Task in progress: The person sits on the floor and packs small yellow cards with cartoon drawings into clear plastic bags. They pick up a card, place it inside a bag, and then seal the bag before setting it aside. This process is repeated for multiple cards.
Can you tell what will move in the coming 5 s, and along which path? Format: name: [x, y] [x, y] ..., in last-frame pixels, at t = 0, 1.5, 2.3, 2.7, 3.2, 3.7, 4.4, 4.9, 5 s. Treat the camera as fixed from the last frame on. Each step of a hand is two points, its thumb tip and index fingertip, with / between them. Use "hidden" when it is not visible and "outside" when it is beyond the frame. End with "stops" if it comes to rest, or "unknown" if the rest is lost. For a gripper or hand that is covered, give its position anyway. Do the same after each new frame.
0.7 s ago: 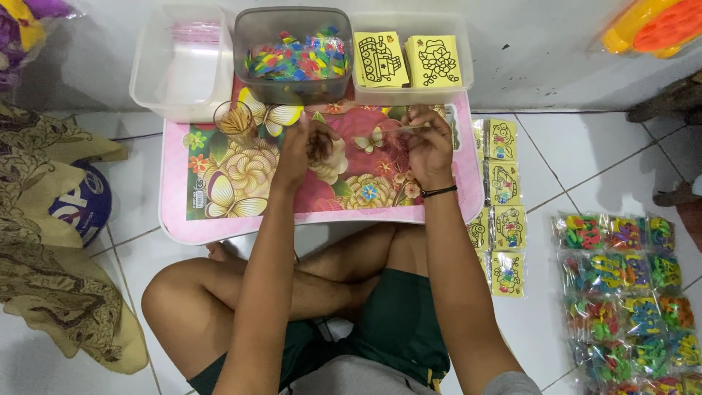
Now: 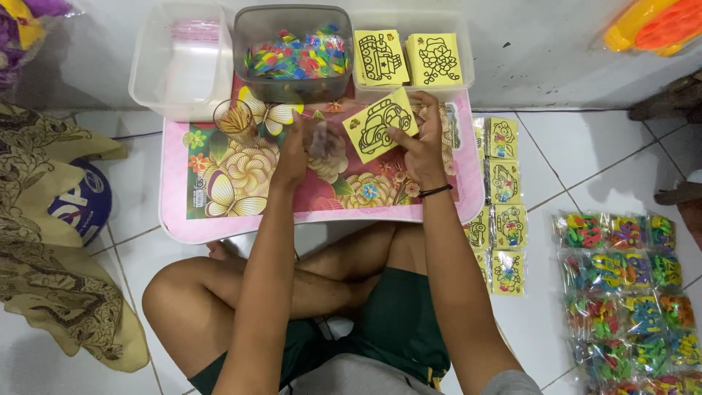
yellow card with car drawing: [380, 124] [359, 118] [336, 130] [331, 127] [331, 126] [331, 128] [333, 137] stops
clear plastic bag: [326, 138] [352, 119] [355, 128] [353, 122] [343, 124] [347, 126] [356, 136] stops
small packet of colorful pieces: hidden hidden hidden hidden hidden [318, 19] [407, 135] [403, 143] [396, 143]
left hand: [298, 111]/[340, 129] [339, 135]/[332, 132] [318, 128]/[322, 117] [318, 126]/[322, 121] [317, 122]/[321, 120] [319, 125]/[325, 127] [317, 128]/[321, 129] stops
right hand: [388, 128]/[414, 95] [393, 117]/[397, 110] [380, 127]/[377, 120] [418, 99]/[413, 118] [326, 47]/[304, 50] [304, 29]/[305, 24] [398, 126]/[401, 119] [398, 145]/[400, 137] [390, 140]/[392, 129]

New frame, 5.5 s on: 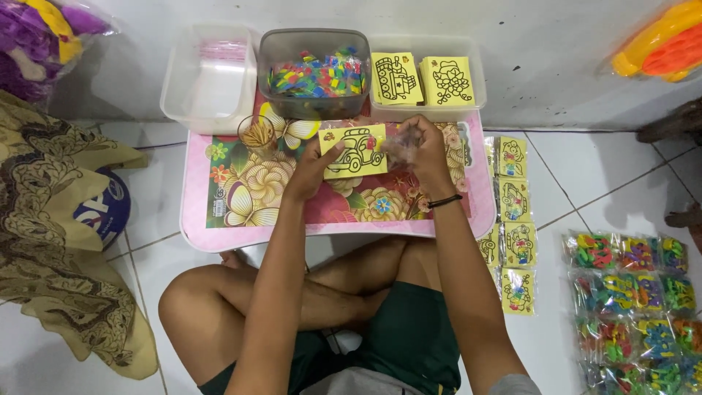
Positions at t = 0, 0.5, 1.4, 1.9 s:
yellow card with car drawing: [353, 150] [356, 158] [359, 163] [359, 164]
clear plastic bag: [367, 149] [365, 159] [361, 163] [361, 164]
small packet of colorful pieces: [372, 148] [361, 152] [358, 157] [356, 155]
left hand: [337, 148]/[342, 137] [347, 154]/[351, 151] stops
right hand: [384, 147]/[397, 131] [361, 153]/[371, 142] [371, 160]/[374, 162] [367, 160]/[378, 165]

